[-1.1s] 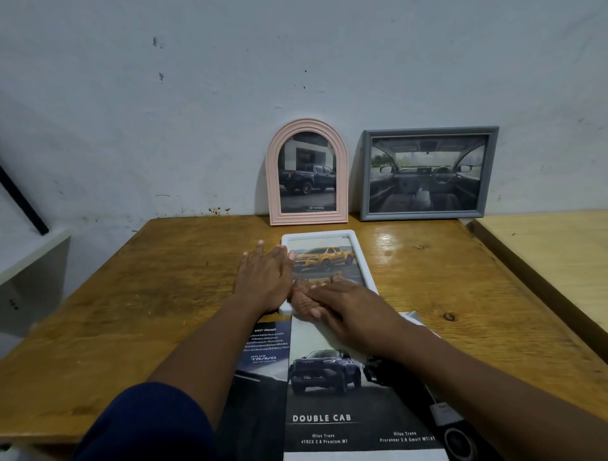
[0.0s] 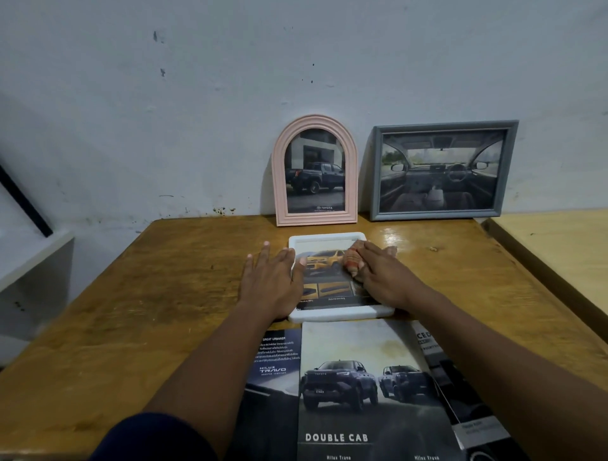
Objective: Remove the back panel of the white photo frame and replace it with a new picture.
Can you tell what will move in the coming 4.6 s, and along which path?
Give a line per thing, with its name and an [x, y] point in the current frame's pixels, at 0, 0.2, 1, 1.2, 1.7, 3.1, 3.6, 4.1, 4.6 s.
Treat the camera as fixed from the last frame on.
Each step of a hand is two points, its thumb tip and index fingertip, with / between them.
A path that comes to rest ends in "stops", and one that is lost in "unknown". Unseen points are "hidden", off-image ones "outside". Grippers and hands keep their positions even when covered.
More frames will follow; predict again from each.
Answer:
reddish-brown patterned cloth: [355, 262] [360, 285] [326, 308] [345, 314] [301, 291] [328, 245] [360, 268] [447, 268] [449, 299]
left hand: [301, 258]/[292, 246] [300, 257]/[291, 247] [299, 239]/[287, 233] [349, 287]/[329, 248] [293, 286]/[290, 266] [310, 256]/[295, 236] [311, 255]/[296, 238] [312, 248]/[295, 238] [319, 273]/[293, 252]
right hand: [361, 263]/[355, 247] [365, 290]/[358, 269] [342, 260]/[330, 246] [363, 256]/[353, 253] [355, 270]/[356, 267] [336, 251]/[332, 230] [378, 270]/[369, 259] [474, 252]/[451, 242] [460, 304]/[456, 287]

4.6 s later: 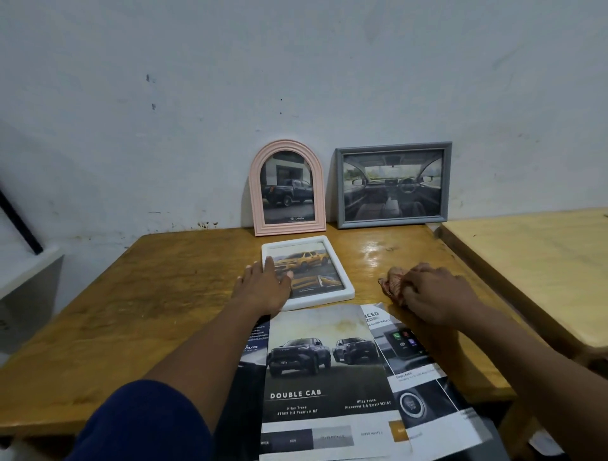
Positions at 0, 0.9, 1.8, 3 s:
white photo frame with yellow truck picture: [305, 272] [298, 266] [266, 219] [206, 195]
reddish-brown patterned cloth: [396, 286] [430, 282] [430, 282] hidden
left hand: [289, 271]/[268, 255] [270, 260]/[267, 261] [241, 241]/[218, 208] [194, 208]/[174, 192]
right hand: [401, 288]/[402, 276] [324, 249]/[331, 251] [297, 229]/[303, 204] [221, 214]/[224, 195]

